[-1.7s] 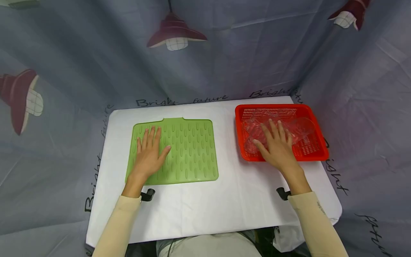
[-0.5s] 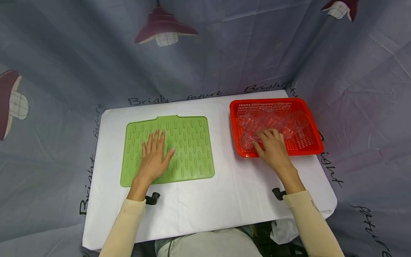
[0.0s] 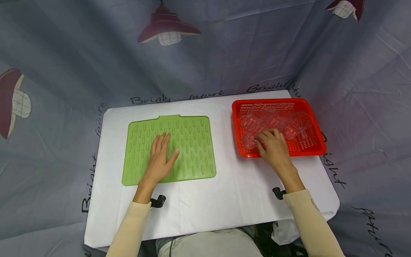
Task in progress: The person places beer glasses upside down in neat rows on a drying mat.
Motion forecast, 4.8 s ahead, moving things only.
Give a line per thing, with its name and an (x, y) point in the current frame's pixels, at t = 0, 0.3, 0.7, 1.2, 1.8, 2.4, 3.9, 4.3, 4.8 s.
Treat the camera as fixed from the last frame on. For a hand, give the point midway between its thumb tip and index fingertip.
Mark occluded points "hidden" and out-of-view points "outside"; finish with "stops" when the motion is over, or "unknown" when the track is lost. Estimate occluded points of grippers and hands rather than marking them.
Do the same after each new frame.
clear glass beer mug: (253, 135) (253, 135) (252, 135) (253, 129) (250, 122) (232, 126) (202, 134) stops
right hand: (260, 141) (261, 140) (261, 139) (262, 134) (259, 128) (241, 133) (212, 140) (209, 141) (208, 142)

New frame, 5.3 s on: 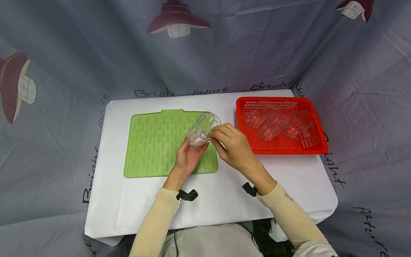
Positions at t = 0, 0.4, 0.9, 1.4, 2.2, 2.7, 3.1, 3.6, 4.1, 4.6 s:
clear glass beer mug: (204, 129) (203, 130) (196, 130) (181, 128) (145, 128) (129, 121) (124, 119) (124, 117) (128, 114) (134, 115)
left hand: (198, 131) (195, 133) (188, 132) (173, 132) (137, 132) (121, 125) (116, 119) (119, 113) (128, 106) (135, 105)
right hand: (214, 137) (214, 136) (212, 135) (220, 133) (237, 134) (244, 138) (246, 139) (247, 140) (248, 141) (250, 142)

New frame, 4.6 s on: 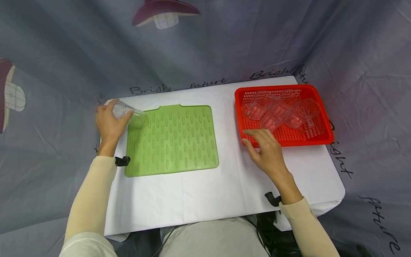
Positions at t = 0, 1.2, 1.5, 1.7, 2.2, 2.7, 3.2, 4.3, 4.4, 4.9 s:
clear glass beer mug: (129, 114) (135, 113) stops
left hand: (130, 104) (137, 101) (138, 100) (137, 101) (137, 102) (137, 101) (139, 98) (138, 101) (136, 101) (134, 107)

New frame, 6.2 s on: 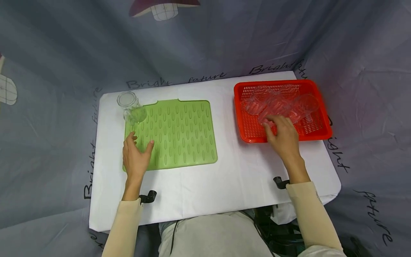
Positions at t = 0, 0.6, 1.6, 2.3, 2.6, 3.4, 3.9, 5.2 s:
clear glass beer mug: (274, 111) (274, 111) (273, 113) (272, 115) (273, 114) (271, 109) (259, 111) (230, 124)
left hand: (148, 136) (162, 144) (179, 146) (179, 146) (179, 146) (179, 145) (178, 144) (184, 142)
right hand: (272, 121) (279, 114) (279, 115) (281, 115) (284, 115) (282, 111) (271, 116) (242, 131)

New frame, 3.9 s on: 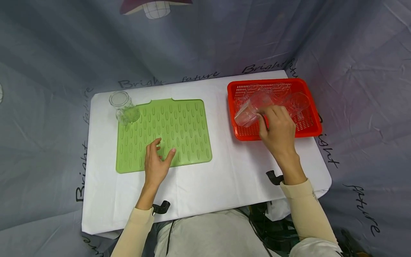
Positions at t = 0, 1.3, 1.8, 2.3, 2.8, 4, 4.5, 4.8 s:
clear glass beer mug: (252, 109) (224, 122) (219, 124) (209, 129) (201, 134) (196, 138) (197, 137) (198, 136)
left hand: (173, 144) (178, 142) (180, 141) (184, 141) (187, 140) (189, 137) stops
right hand: (264, 113) (235, 129) (230, 132) (221, 139) (213, 143) (209, 148) stops

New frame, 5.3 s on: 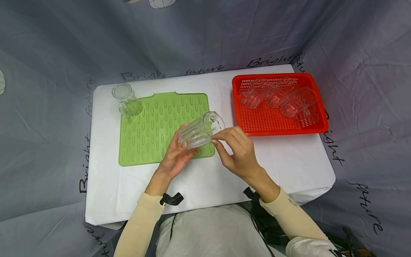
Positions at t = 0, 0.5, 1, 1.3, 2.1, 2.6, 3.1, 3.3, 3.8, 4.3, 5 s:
clear glass beer mug: (201, 131) (190, 127) (167, 121) (158, 117) (146, 100) (152, 96) (155, 97) (155, 98) (159, 99) stops
left hand: (192, 133) (180, 130) (158, 125) (150, 121) (142, 98) (155, 92) (159, 93) (161, 94) (165, 94) (166, 94) (166, 90)
right hand: (218, 139) (221, 134) (230, 132) (237, 128) (241, 130) (244, 130) (247, 131) (248, 132) (249, 132) stops

